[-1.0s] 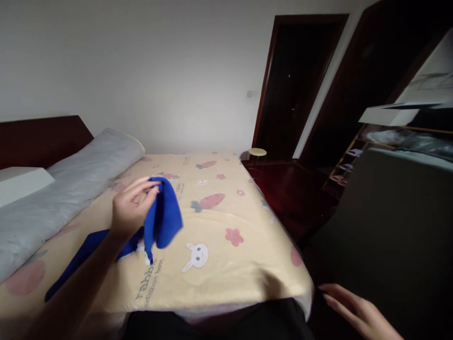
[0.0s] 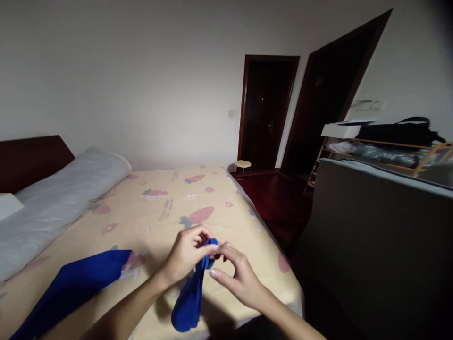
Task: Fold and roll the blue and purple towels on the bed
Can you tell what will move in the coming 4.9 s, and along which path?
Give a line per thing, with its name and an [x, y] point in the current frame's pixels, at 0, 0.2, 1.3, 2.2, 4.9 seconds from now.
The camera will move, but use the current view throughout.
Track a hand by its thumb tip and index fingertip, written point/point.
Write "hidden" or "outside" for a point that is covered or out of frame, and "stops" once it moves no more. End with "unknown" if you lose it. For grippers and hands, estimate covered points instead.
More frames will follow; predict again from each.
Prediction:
blue towel: [194, 288] [205, 298] [208, 254] [216, 274] [200, 278]
left hand: [217, 246]/[210, 244] [222, 254]/[214, 252] unknown
right hand: [210, 270]/[211, 262] [209, 267]/[208, 270] [246, 251]/[236, 245] [265, 244]/[266, 243] [268, 297]/[267, 302]

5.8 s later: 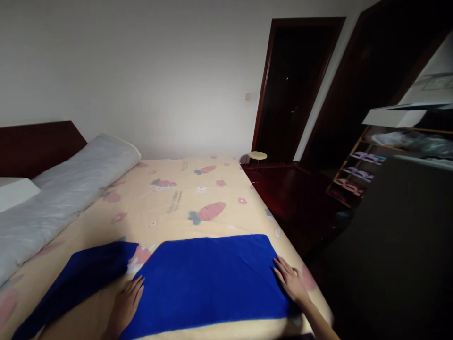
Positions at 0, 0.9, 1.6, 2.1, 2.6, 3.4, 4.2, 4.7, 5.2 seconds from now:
blue towel: [210, 280] [211, 275] [212, 276] [208, 276] [208, 271] stops
left hand: [142, 288]/[145, 279] [152, 258]/[157, 248] unknown
right hand: [275, 270]/[272, 260] [263, 240]/[263, 239] [265, 250]/[264, 240] [267, 252]/[267, 242] [210, 261]/[209, 247] [203, 260]/[202, 246] [232, 251]/[229, 239] [254, 244]/[258, 234] [258, 242]/[261, 233]

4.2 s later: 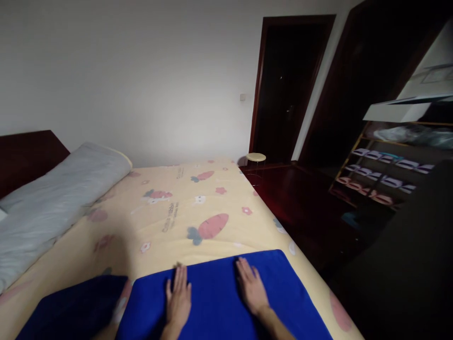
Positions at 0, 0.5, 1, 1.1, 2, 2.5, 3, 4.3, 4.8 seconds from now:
left hand: [186, 286]/[185, 267] [157, 288]/[151, 274] unknown
right hand: [241, 278]/[236, 261] [266, 265]/[268, 252] [270, 262]/[271, 249] [253, 271]/[253, 255] [303, 310]/[312, 298] outside/[216, 313] [270, 327]/[275, 303] [296, 303]/[301, 285] [228, 308]/[224, 288]

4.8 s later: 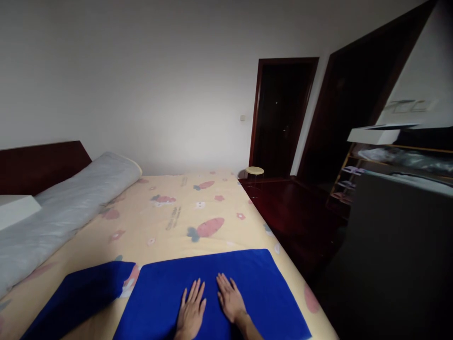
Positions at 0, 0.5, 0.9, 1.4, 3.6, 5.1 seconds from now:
blue towel: [210, 295] [210, 295] [210, 295] [210, 295] [205, 278] [185, 262]
left hand: [202, 299]/[203, 283] [165, 299]/[163, 283] [193, 278]/[193, 266] [153, 275]/[145, 266] [194, 225]/[191, 226] [115, 236]/[118, 226]
right hand: [219, 293]/[217, 278] [248, 280]/[250, 267] [214, 278]/[213, 266] [260, 264]/[264, 253] [225, 283]/[226, 279] [231, 208]/[234, 211]

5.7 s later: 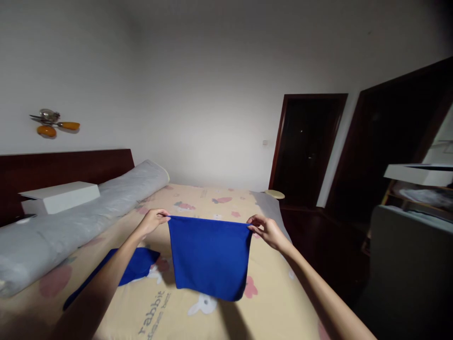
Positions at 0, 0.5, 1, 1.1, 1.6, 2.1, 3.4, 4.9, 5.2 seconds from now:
blue towel: [210, 256] [210, 257] [213, 254] [215, 239] [217, 281] [217, 299] stops
left hand: [172, 219]/[170, 218] [174, 225]/[171, 223] [186, 215]/[184, 216] [187, 213]/[185, 213] unknown
right hand: [246, 226]/[249, 226] [247, 229]/[248, 229] [241, 224]/[247, 226] [243, 217]/[249, 221] [259, 313]/[256, 315] unknown

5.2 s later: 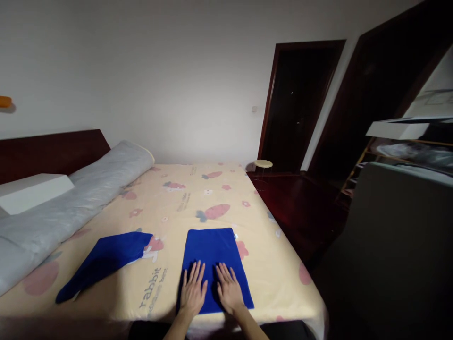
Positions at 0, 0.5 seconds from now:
right hand: [218, 282]/[215, 266] [223, 277]/[227, 262]

